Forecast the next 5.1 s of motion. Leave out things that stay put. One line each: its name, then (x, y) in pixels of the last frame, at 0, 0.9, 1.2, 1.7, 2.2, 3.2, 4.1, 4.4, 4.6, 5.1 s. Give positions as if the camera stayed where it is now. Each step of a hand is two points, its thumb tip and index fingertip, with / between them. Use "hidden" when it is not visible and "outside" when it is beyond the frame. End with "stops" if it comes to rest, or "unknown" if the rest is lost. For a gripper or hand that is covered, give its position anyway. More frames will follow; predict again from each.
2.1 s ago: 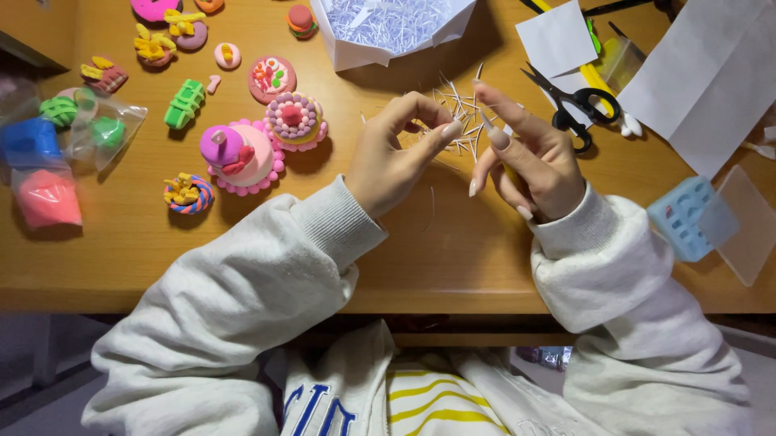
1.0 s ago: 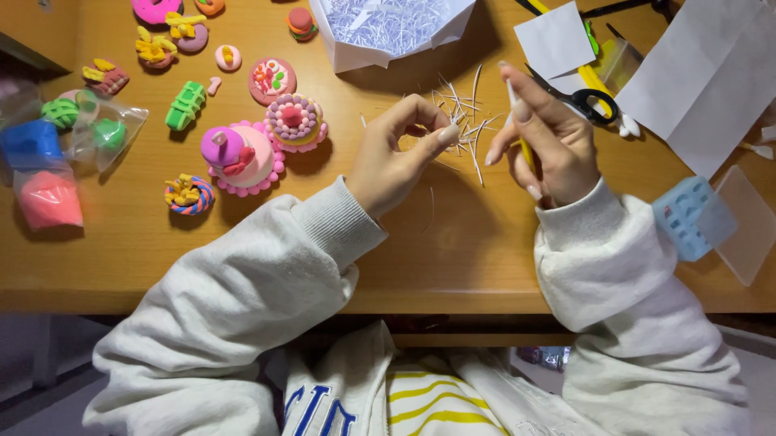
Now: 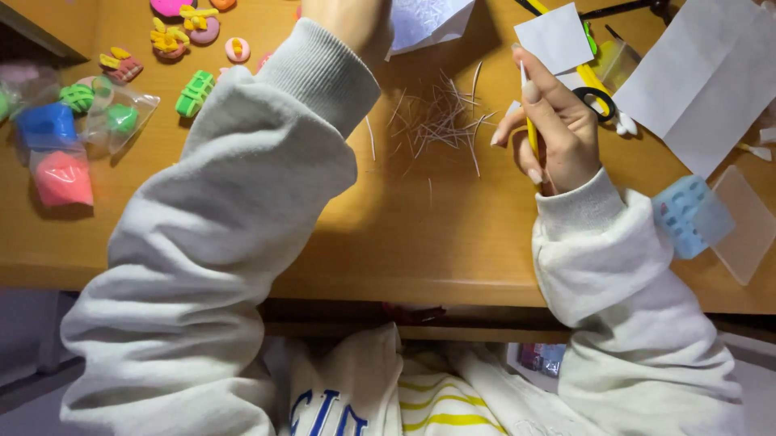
yellow sculpting tool with white tips: (531, 127) (532, 121) (517, 129) (518, 133) (519, 131) (494, 149) (501, 142) (519, 125) (522, 127) (534, 130)
thin white paper strip: hidden hidden hidden hidden hidden (464, 112) (466, 109) (459, 96) hidden hidden
left hand: (396, 34)/(387, 39) (428, 116)/(425, 109) (443, 102)/(427, 101) (437, 98)/(432, 107) (451, 113)/(434, 119) (458, 117)/(453, 114) (453, 116)/(446, 121) (456, 98)/(446, 103) (434, 7)/(427, 22) unknown
right hand: (531, 88)/(519, 48) (528, 87)/(516, 51) (509, 100)/(493, 62) (503, 108)/(482, 73) (508, 106)/(483, 82) (480, 131)/(463, 84) (489, 113)/(470, 85) (510, 93)/(502, 53) (515, 93)/(504, 57) (526, 90)/(511, 54)

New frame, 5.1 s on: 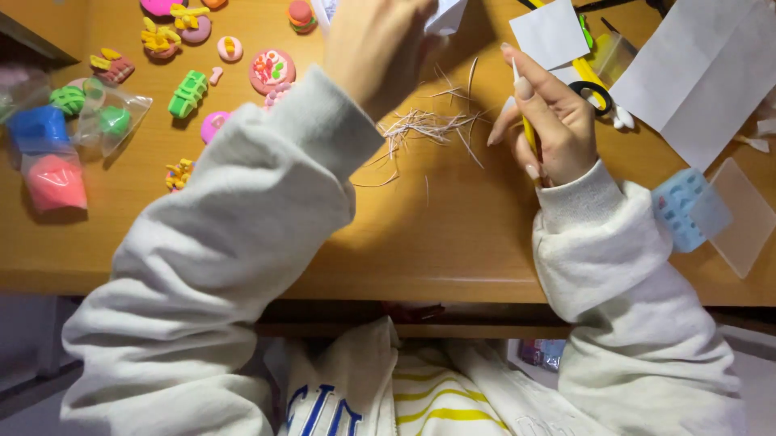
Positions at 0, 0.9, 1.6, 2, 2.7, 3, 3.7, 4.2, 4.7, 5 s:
yellow sculpting tool with white tips: (529, 126) (513, 148) (509, 146) (528, 124) (514, 129) (517, 135) (518, 132) (516, 134) (517, 133) (512, 136)
thin white paper strip: hidden hidden (470, 101) (477, 112) (464, 54) hidden hidden hidden hidden hidden
right hand: (520, 85)/(505, 49) (482, 120)/(464, 103) (493, 119)/(474, 77) (518, 95)/(507, 55) (507, 99)/(493, 59) (510, 101)/(494, 60) (510, 98)/(493, 61) (505, 102)/(488, 63) (505, 105)/(482, 77) (500, 110)/(477, 83)

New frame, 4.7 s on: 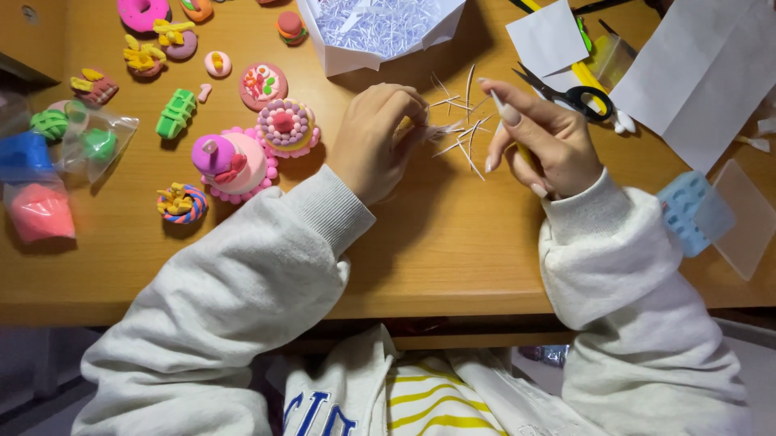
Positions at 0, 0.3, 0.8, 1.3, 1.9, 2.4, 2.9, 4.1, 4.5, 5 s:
yellow sculpting tool with white tips: (521, 143) (516, 147) (512, 156) (528, 136) (505, 143) (523, 138) (524, 142) (497, 154) (519, 144) (516, 145)
left hand: (431, 125)/(418, 122) (430, 114)/(446, 78) (446, 129)/(436, 130) (446, 130)/(437, 129) (449, 136)/(440, 134) unknown
right hand: (508, 115)/(484, 86) (504, 121)/(479, 92) (492, 132)/(473, 81) (512, 104)/(500, 64) (491, 116)/(474, 82) (512, 102)/(499, 60) (513, 103)/(497, 64) (481, 134)/(456, 107) (509, 113)/(487, 81) (502, 120)/(482, 81)

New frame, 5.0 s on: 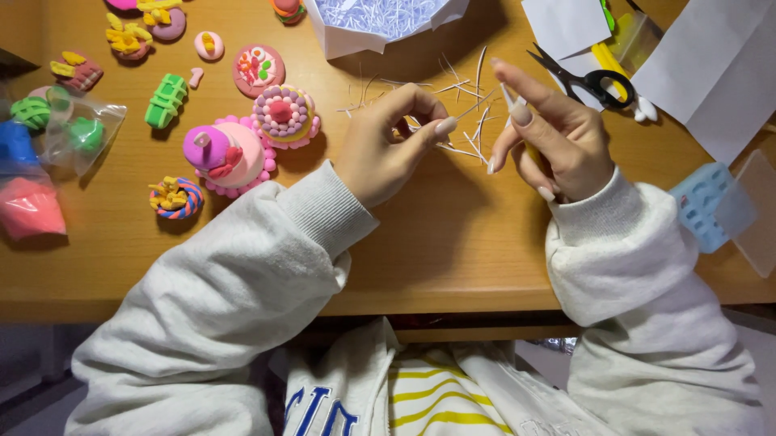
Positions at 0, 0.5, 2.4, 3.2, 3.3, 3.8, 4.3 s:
yellow sculpting tool with white tips: (531, 140) (533, 134) (526, 139) (502, 137) (507, 132) (504, 139) (533, 122)
thin white paper strip: (474, 107) (466, 132) hidden hidden hidden hidden hidden
right hand: (517, 114)/(496, 69) (517, 103)/(503, 67) (516, 105)/(496, 68) (489, 105)/(467, 69) (492, 93)/(475, 48) (486, 108)/(459, 69) (511, 100)/(483, 63)

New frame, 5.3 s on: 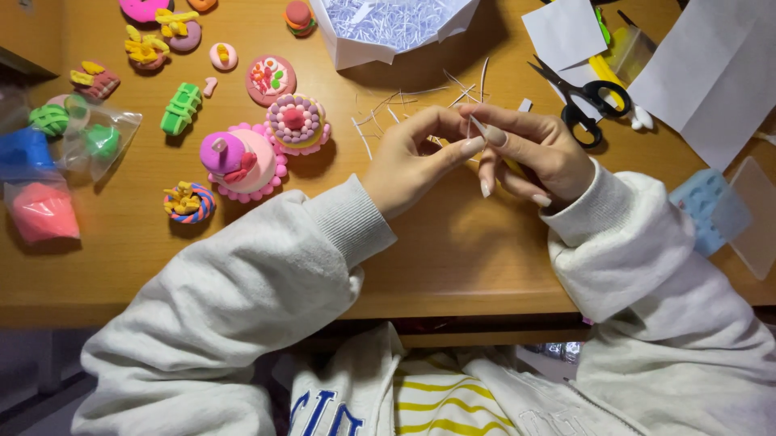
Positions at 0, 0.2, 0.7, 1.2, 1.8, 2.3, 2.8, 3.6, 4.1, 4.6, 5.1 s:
yellow sculpting tool with white tips: (509, 159) (509, 160) (514, 157) (523, 139) (507, 154) (531, 134) (538, 140) (533, 137) (515, 149) (526, 146) (505, 162)
thin white paper strip: (472, 127) (473, 126) (476, 115) (470, 123) (468, 120) (486, 43) hidden hidden hidden hidden hidden
left hand: (481, 143)/(476, 130) (476, 139)/(470, 132) (468, 127)/(459, 120) (464, 129)/(456, 128) (462, 126)/(451, 129) (483, 62)/(466, 66) unknown
right hand: (495, 135)/(470, 104) (492, 133)/(464, 102) (503, 131)/(476, 97) (509, 110)/(488, 78) (489, 128)/(460, 105) (524, 94)/(506, 57) (540, 87)/(495, 92) (537, 91)/(491, 84) (500, 121)/(471, 90) (516, 113)/(490, 81) (491, 135)/(462, 98)

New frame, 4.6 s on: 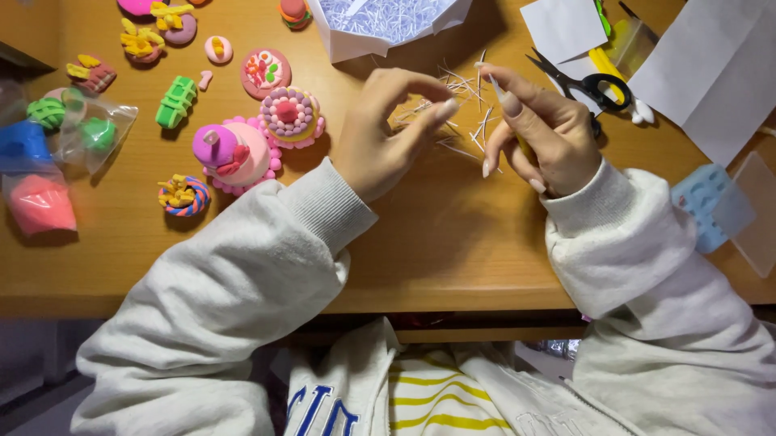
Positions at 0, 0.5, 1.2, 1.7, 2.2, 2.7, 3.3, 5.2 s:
yellow sculpting tool with white tips: (520, 134) (499, 151) (497, 150) (515, 139) (534, 129) (525, 130) (513, 138) (529, 123)
left hand: (444, 102)/(444, 98) (448, 110)/(440, 113) (449, 111)/(442, 114) unknown
right hand: (510, 100)/(484, 69) (484, 123)/(456, 87) (479, 123)/(453, 92) (523, 76)/(504, 38) (529, 82)/(504, 42) (515, 90)/(493, 53) (498, 115)/(469, 85) (516, 85)/(495, 47)

